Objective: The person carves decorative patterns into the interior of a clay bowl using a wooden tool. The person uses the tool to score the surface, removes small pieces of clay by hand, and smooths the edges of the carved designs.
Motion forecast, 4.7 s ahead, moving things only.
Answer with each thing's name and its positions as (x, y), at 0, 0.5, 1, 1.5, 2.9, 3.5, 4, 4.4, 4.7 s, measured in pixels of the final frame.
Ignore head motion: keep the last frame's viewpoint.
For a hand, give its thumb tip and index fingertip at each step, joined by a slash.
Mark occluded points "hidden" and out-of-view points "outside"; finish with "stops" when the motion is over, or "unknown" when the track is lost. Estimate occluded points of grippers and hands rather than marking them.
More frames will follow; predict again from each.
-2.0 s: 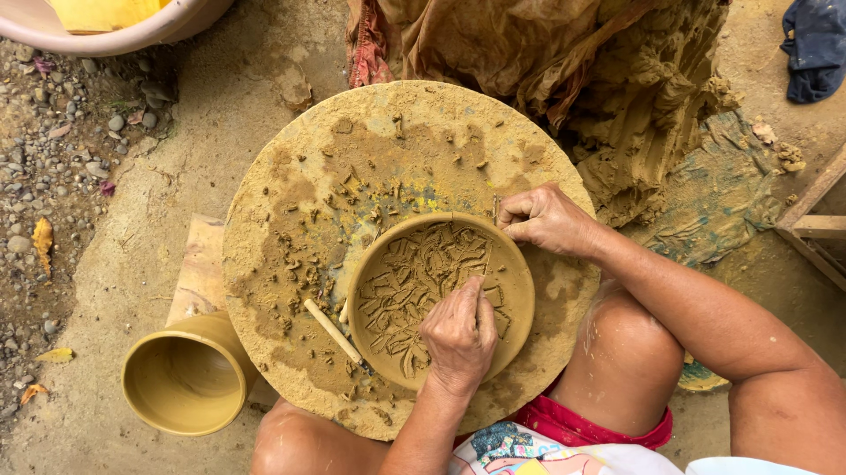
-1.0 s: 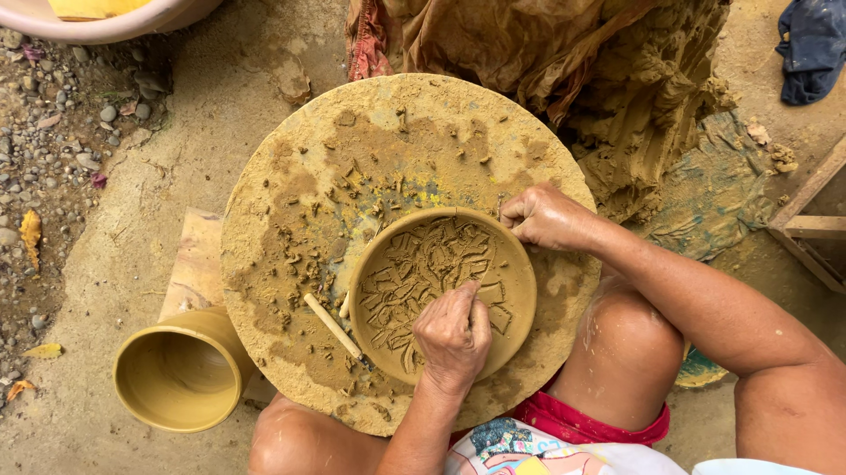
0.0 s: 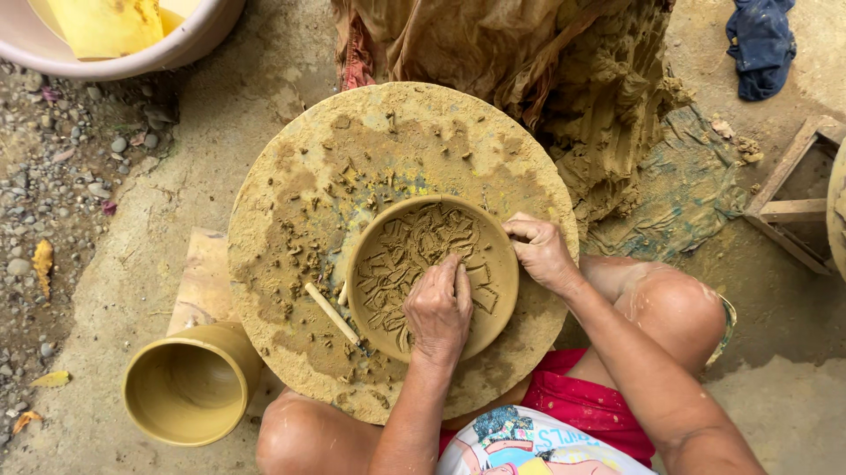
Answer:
left hand: (457, 265)/(454, 256) (468, 276)/(470, 262) (472, 281)/(475, 264) (470, 278)/(469, 262) (449, 280)/(450, 259) (448, 281)/(453, 269) (441, 284)/(447, 273) (440, 288)/(445, 277) (487, 310)/(451, 284)
right hand: (499, 245)/(494, 235) (497, 244)/(492, 237) (496, 247)/(490, 240) (498, 249)/(491, 244) (503, 258)/(496, 246) (501, 264)/(492, 256) (502, 266)/(494, 267) (501, 268)/(497, 271) (509, 269)/(498, 264)

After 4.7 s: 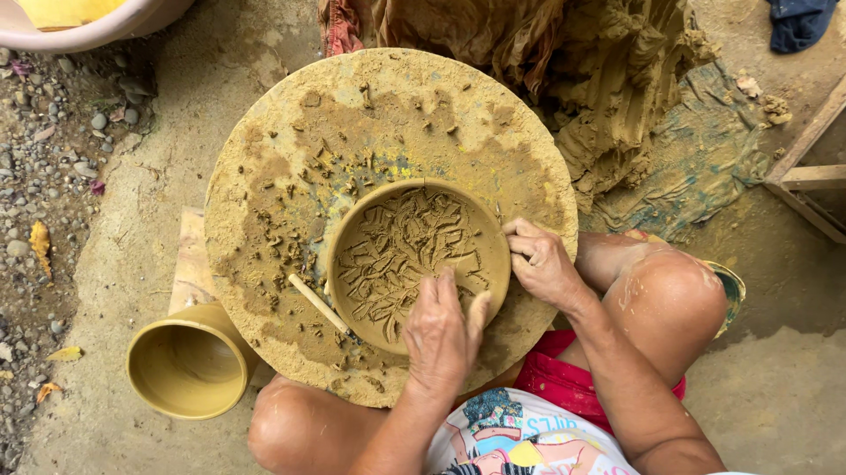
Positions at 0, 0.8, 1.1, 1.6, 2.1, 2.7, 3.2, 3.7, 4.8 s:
thin wooden carving tool: (501, 218) (518, 236) (517, 244) (517, 249) (517, 256) (516, 259) (515, 278) (514, 277) (517, 286)
left hand: (483, 296)/(446, 269) (506, 301)/(490, 265) (500, 324)/(476, 278) (494, 318)/(479, 285) (495, 315)/(487, 294) (495, 317)/(489, 303) (472, 284)/(456, 294) (465, 282)/(453, 293) (491, 330)/(497, 307)
right hand: (508, 252)/(497, 246) (509, 255)/(499, 246) (511, 266)/(502, 254) (511, 274)/(507, 270) (515, 281)/(508, 277) (517, 286)/(510, 282) (510, 277)/(509, 277) (498, 272)/(502, 275) (510, 287)/(508, 280)

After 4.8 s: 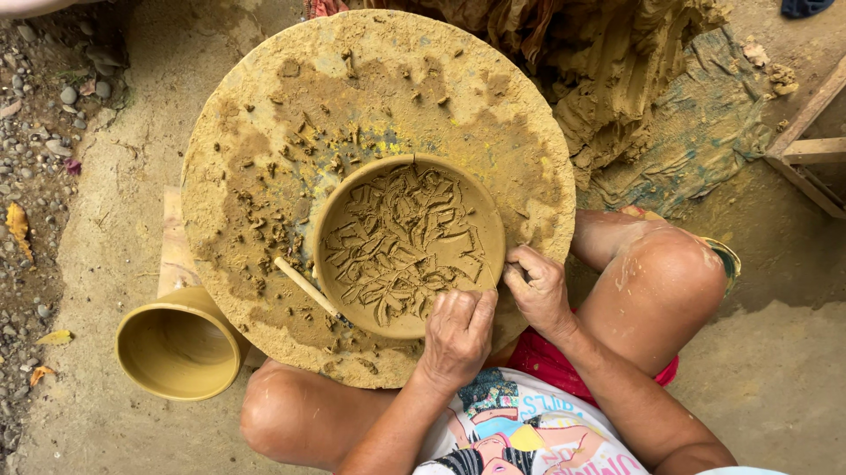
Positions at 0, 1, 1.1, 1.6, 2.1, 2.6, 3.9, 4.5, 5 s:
thin wooden carving tool: (513, 264) (519, 257) (519, 257) (519, 268) (515, 269) (514, 273) (509, 281) (506, 289) (506, 292)
left hand: (486, 311)/(492, 288) (481, 316)/(493, 284) (478, 316)/(489, 286) (499, 322)/(495, 285) (507, 329)/(503, 287) (474, 327)/(485, 296) (470, 327)/(464, 308) (472, 327)/(460, 316) (474, 327)/(457, 323)
right hand: (506, 265)/(504, 258) (511, 256)/(508, 253) (511, 258)/(507, 254) (510, 265)/(508, 260) (512, 263)/(510, 261) (505, 271)/(503, 267) (504, 282)/(494, 274) (506, 289)/(491, 277) (506, 291)/(491, 278)

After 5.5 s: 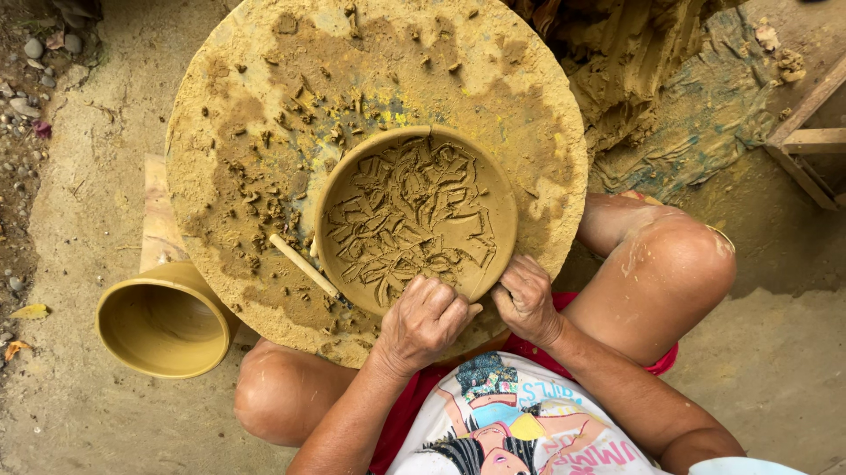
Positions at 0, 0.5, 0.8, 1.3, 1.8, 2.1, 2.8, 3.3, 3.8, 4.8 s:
left hand: (478, 312)/(456, 311) (465, 295)/(449, 293) (476, 301)/(456, 291) (477, 307)/(455, 296) (462, 284)/(449, 284) (462, 280)/(451, 278) (454, 273)/(444, 264) (457, 328)/(450, 269) (454, 324)/(451, 272) (448, 318)/(445, 312)
right hand: (501, 280)/(489, 270) (502, 284)/(504, 285) (501, 280)/(505, 286) (500, 281)/(506, 287) (502, 275)/(499, 271) (500, 274)/(491, 266) (501, 274)/(499, 275) (495, 291)/(488, 283) (488, 297)/(481, 289) (481, 311)/(471, 303)

